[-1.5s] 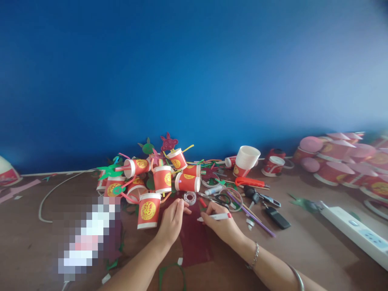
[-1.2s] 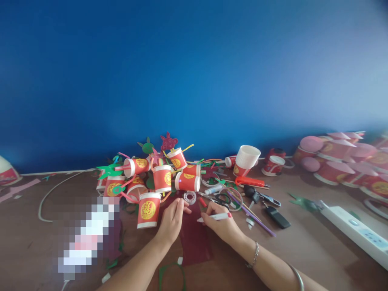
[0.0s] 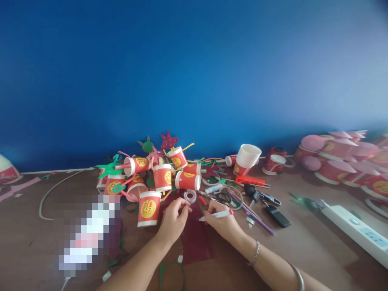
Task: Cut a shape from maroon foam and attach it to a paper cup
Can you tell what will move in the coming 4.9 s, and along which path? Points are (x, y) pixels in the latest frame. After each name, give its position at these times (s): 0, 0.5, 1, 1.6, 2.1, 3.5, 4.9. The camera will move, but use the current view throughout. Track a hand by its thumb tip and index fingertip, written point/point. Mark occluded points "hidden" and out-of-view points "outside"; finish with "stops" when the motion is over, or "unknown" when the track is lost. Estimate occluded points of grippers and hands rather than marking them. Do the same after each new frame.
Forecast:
left hand: (187, 207)/(190, 208) (187, 207)/(190, 208) (195, 224)/(194, 212) (188, 217)/(194, 215) stops
right hand: (205, 212)/(211, 218) (206, 210)/(211, 217) (206, 210)/(212, 216) (206, 217)/(213, 221) stops

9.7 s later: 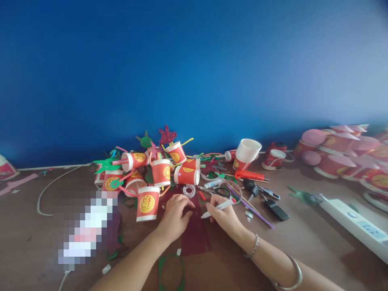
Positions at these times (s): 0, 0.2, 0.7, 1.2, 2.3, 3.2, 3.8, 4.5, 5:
white marker with red end: (219, 208) (219, 208) (214, 215) (223, 203) (204, 219) (203, 219) (204, 218) (207, 219) (207, 220)
maroon foam sheet: (194, 227) (194, 227) (194, 224) (195, 223) (190, 213) stops
left hand: (189, 211)/(194, 210) (190, 210)/(194, 209) (188, 206)/(191, 205) (192, 215)/(195, 201) (183, 202)/(188, 203) stops
right hand: (208, 206)/(213, 211) (207, 204)/(214, 210) (198, 209)/(202, 216) (208, 196)/(212, 205) (194, 219)/(197, 221) (194, 219)/(198, 223) (194, 217)/(199, 220) (197, 217)/(202, 220) (197, 218)/(202, 221)

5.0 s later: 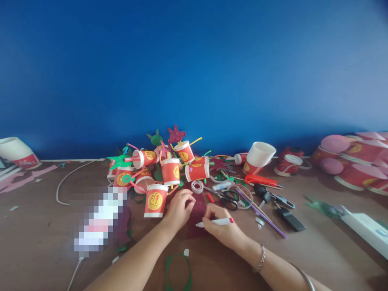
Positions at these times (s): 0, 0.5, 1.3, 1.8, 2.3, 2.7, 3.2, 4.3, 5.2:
white marker with red end: (215, 222) (214, 224) (220, 213) (218, 216) (217, 216) (219, 216) (220, 216) (217, 218) (213, 220)
right hand: (205, 220)/(210, 223) (203, 221)/(208, 225) (208, 208)/(214, 216) (208, 212)/(213, 220) (207, 212)/(212, 219) (209, 211)/(213, 218) (213, 213)/(216, 218) (208, 214)/(213, 220) (203, 217)/(207, 222)

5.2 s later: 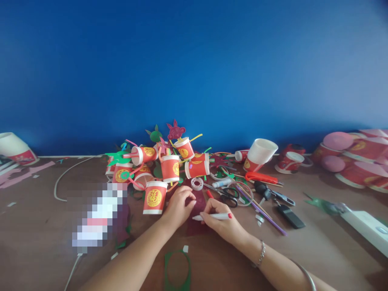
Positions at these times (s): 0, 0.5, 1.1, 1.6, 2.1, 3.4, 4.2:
white marker with red end: (212, 217) (211, 218) (212, 216) (213, 216) (217, 213) (219, 212) (220, 211)
right hand: (202, 214)/(207, 219) (202, 216)/(206, 221) (202, 213)/(206, 218) (204, 211)/(209, 216) (209, 210)/(213, 216) (212, 209)/(216, 214) (212, 208)/(217, 214)

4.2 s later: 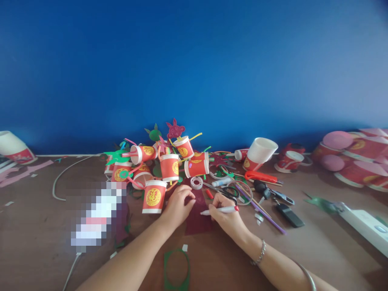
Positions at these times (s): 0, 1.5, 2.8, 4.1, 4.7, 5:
right hand: (211, 207)/(217, 213) (202, 211)/(208, 216) (206, 205)/(213, 213) stops

